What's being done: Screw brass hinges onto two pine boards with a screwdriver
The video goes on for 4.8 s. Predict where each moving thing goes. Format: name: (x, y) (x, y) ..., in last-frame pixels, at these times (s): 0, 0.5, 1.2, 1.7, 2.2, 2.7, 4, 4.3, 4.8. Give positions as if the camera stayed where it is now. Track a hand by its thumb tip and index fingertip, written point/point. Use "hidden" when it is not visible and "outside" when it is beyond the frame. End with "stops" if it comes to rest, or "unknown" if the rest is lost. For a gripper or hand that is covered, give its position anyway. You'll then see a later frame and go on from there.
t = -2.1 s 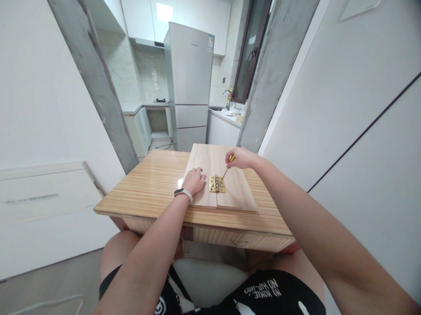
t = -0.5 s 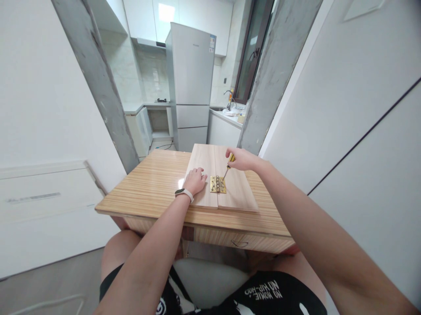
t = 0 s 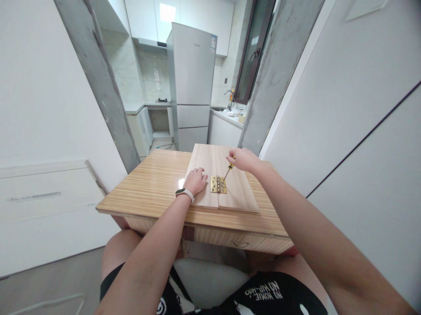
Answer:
yellow and black screwdriver: (230, 167) (229, 166) (229, 165) (230, 165) (230, 165) (228, 164) (225, 175) (222, 175) (207, 173)
left hand: (206, 175)/(204, 172) (206, 175)/(204, 172) (206, 175)/(204, 171) (206, 175)/(204, 172) (206, 175)/(204, 171) (206, 175)/(205, 171) (205, 174)/(204, 171) (203, 173)/(204, 171) (198, 167)/(201, 169)
right hand: (227, 158)/(231, 161) (223, 158)/(231, 156) (229, 163)/(228, 158) (229, 158)/(230, 157) (225, 157)/(234, 157) (229, 161)/(229, 153) (220, 178)/(225, 181) (224, 179)/(222, 179) (208, 176)/(206, 177)

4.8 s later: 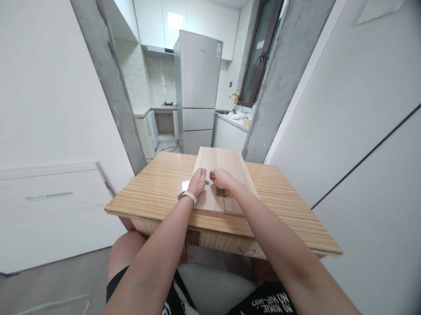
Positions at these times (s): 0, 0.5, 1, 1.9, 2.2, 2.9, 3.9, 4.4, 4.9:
yellow and black screwdriver: (213, 177) (219, 173) (228, 169) (225, 172) (224, 172) (221, 172) (222, 178) stops
right hand: (214, 180)/(212, 181) (222, 153)/(225, 165) (227, 155)/(229, 165) (225, 159)/(227, 169) (225, 158)/(227, 169) (222, 154)/(221, 166) (213, 156)/(219, 172) (224, 150)/(221, 164) (215, 152)/(220, 166)

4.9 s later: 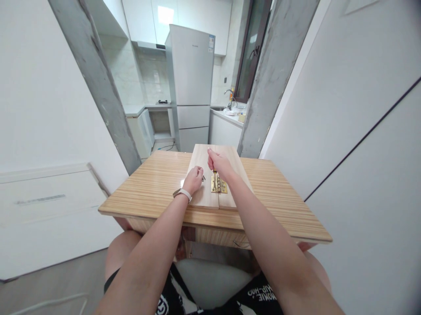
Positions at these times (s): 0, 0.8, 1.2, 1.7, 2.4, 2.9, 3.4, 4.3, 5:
right hand: (207, 147)/(213, 162) (199, 152)/(210, 164) (216, 146)/(211, 160) (195, 154)/(209, 165) (209, 166)/(215, 163) (211, 177)/(212, 170) (210, 166)/(214, 164) (206, 169)/(214, 164) (209, 171)/(213, 166)

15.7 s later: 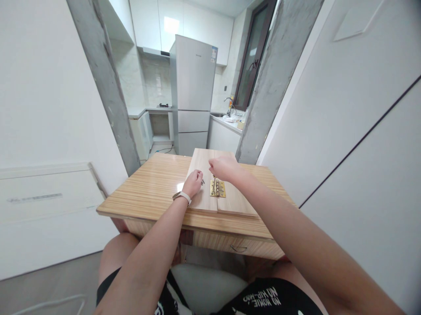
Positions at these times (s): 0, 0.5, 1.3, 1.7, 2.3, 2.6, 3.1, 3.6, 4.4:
left hand: (202, 173)/(203, 176) (202, 173)/(203, 176) (202, 172)/(203, 176) (202, 172)/(203, 175) (202, 173)/(203, 176) (202, 173)/(203, 175) (202, 173)/(203, 176) (202, 173)/(204, 176) (202, 182)/(207, 178)

